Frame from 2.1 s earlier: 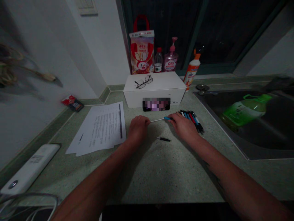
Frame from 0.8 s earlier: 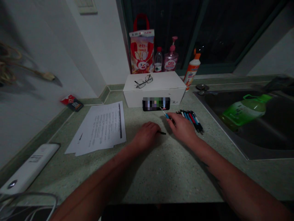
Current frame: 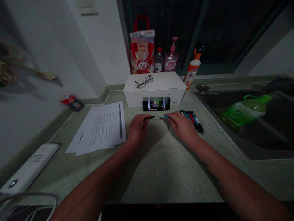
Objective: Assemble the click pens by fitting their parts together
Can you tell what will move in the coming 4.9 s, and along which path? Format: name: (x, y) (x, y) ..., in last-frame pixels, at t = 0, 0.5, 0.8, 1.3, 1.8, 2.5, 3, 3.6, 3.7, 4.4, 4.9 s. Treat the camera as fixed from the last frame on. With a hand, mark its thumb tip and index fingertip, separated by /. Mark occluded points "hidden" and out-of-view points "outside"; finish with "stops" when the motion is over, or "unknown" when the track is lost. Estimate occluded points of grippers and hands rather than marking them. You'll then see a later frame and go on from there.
blue click pen barrel: (167, 117) (167, 119) (160, 124) (159, 124) (161, 123) (161, 123) (160, 123) (167, 118) stops
black pen grip with tip: (150, 118) (152, 120) (153, 123) (152, 124) (153, 122) (154, 122) (153, 122) (158, 124) (159, 124) (161, 127) (161, 127)
left hand: (147, 120)/(150, 118) (148, 121)/(152, 120) (152, 123)/(156, 123) (153, 125)/(154, 122) (152, 122)/(151, 122) (152, 123)/(152, 122) (153, 124)/(153, 123) (156, 126)/(155, 126) (158, 128)/(156, 127) (160, 130)/(158, 130) (160, 130)/(159, 129)
right hand: (170, 119)/(164, 116) (171, 120)/(164, 117) (164, 125)/(158, 122) (162, 125)/(157, 125) (164, 124)/(159, 123) (164, 124)/(159, 123) (164, 124)/(159, 123) (166, 118)/(171, 113) (167, 116)/(171, 108) (167, 115)/(169, 104) (169, 115)/(173, 102)

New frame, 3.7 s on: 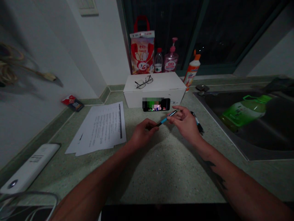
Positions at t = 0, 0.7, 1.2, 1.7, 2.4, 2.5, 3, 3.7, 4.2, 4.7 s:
blue click pen barrel: (167, 118) (168, 119) (168, 119) (194, 111) hidden hidden hidden hidden hidden hidden
bunch of click pens: (198, 123) (198, 123) (198, 123) (198, 123) (183, 116) (185, 115) (183, 116) (174, 116) (167, 117) (150, 113)
left hand: (157, 128)/(156, 128) (160, 131)/(158, 130) (160, 131)/(159, 130) (159, 131)/(160, 130) (160, 132)/(160, 131) (160, 132)/(160, 131) (160, 133)/(160, 132) (166, 127)/(159, 115) (167, 121)/(165, 116) (154, 114)/(149, 115)
right hand: (167, 117)/(171, 108) (167, 116)/(169, 104) (169, 115)/(172, 102) (193, 113)/(196, 110) (184, 121)/(186, 115) (185, 121)/(187, 117) (186, 125)/(187, 121) (168, 121)/(169, 115) (159, 122)/(157, 120) (156, 129)/(155, 114)

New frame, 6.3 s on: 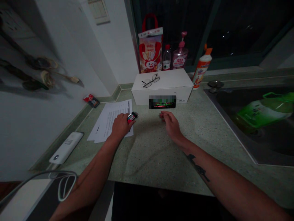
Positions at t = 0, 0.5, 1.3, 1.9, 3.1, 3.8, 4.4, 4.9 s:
bunch of click pens: (132, 117) (133, 118) (127, 121) stops
red click pen barrel: hidden hidden (162, 119) (165, 120) (166, 120) (165, 122) (169, 122) (166, 120)
left hand: (134, 121)/(129, 116) (134, 123)/(131, 121) (160, 121)/(160, 120) (154, 118)/(157, 120) (156, 118)/(157, 119) (159, 123)/(161, 123) (153, 121)/(154, 122) (154, 121)/(155, 122)
right hand: (165, 114)/(161, 113) (164, 114)/(161, 113) (162, 119)/(158, 119) (163, 121)/(161, 120) (164, 121)/(162, 121) (165, 122)/(162, 122) (170, 123)/(167, 123) (166, 120)/(164, 119)

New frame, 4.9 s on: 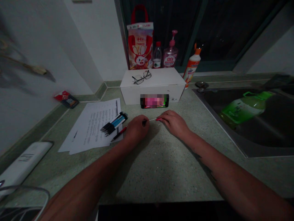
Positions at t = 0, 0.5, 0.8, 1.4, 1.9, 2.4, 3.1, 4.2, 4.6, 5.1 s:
black pen grip with tip: (145, 122) (151, 126) (151, 126) (150, 124) (151, 124) (151, 122) (154, 122) (161, 122) (164, 122) (161, 125)
white pen refill: (153, 120) (157, 123) (160, 124) (164, 120) (171, 118) (161, 127) stops
left hand: (147, 122)/(148, 123) (153, 126)/(156, 126) (154, 126)/(156, 125) (151, 125)/(152, 125) (151, 126)/(155, 125) (149, 124)/(154, 123) (153, 124)/(155, 123) (152, 123)/(154, 123) stops
right hand: (160, 120)/(157, 119) (159, 124)/(156, 123) (161, 125)/(158, 125) (172, 119)/(170, 121) (181, 115)/(178, 118) (170, 125)/(167, 125) (162, 123)/(159, 126) (160, 123)/(159, 122) (162, 125)/(160, 123) (161, 128)/(158, 126)

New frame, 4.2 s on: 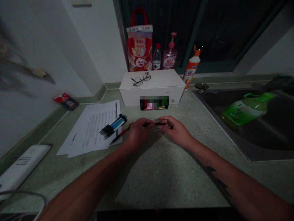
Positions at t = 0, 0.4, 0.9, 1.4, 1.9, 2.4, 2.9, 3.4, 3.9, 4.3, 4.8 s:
black pen grip with tip: (160, 124) (164, 125) (161, 127) (162, 124) (158, 125) (161, 125) (162, 130) (163, 136) stops
left hand: (152, 125)/(154, 126) (149, 124)/(151, 126) (150, 126)/(153, 127) (153, 126)/(154, 126) (153, 126)/(154, 126) (153, 126)/(155, 126) (154, 129)/(156, 130) (155, 131)/(155, 132) (155, 129)/(159, 128) (155, 130)/(155, 131) (155, 129)/(156, 129)
right hand: (160, 125)/(158, 124) (161, 127)/(159, 125) (161, 130)/(157, 128) (162, 126)/(158, 125) (161, 125)/(159, 126) (161, 126)/(160, 124) (163, 123)/(162, 127) (163, 126)/(161, 126) (164, 125)/(161, 125) (164, 126)/(163, 126) (164, 125)/(164, 127)

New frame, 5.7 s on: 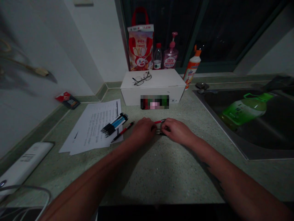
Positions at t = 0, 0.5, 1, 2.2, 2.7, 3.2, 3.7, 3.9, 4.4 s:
red click pen barrel: (159, 122) (159, 122) (159, 122) (158, 123) (168, 116) (167, 117) (167, 117) (164, 119) (168, 115)
black pen grip with tip: (161, 134) (161, 134) (161, 134) (161, 134) (161, 134) (161, 134) (161, 134) (161, 134) (158, 127)
white pen refill: (158, 130) (159, 130) (158, 130) (158, 132) (162, 131) (155, 118) (155, 118) (154, 119) (162, 112)
left hand: (154, 128)/(154, 131) (149, 129)/(150, 132) (152, 129)/(152, 132) (152, 125)/(151, 125) (151, 128)/(152, 130) (142, 119)/(144, 122) (142, 119)/(145, 123) (149, 121)/(149, 119) (154, 129)/(156, 128)
right hand: (164, 130)/(164, 133) (167, 129)/(167, 132) (164, 130)/(164, 132) (160, 125)/(158, 124) (168, 118)/(165, 116) (170, 117)/(166, 117) (170, 119)/(164, 118) (168, 121)/(160, 117) (174, 119)/(164, 113)

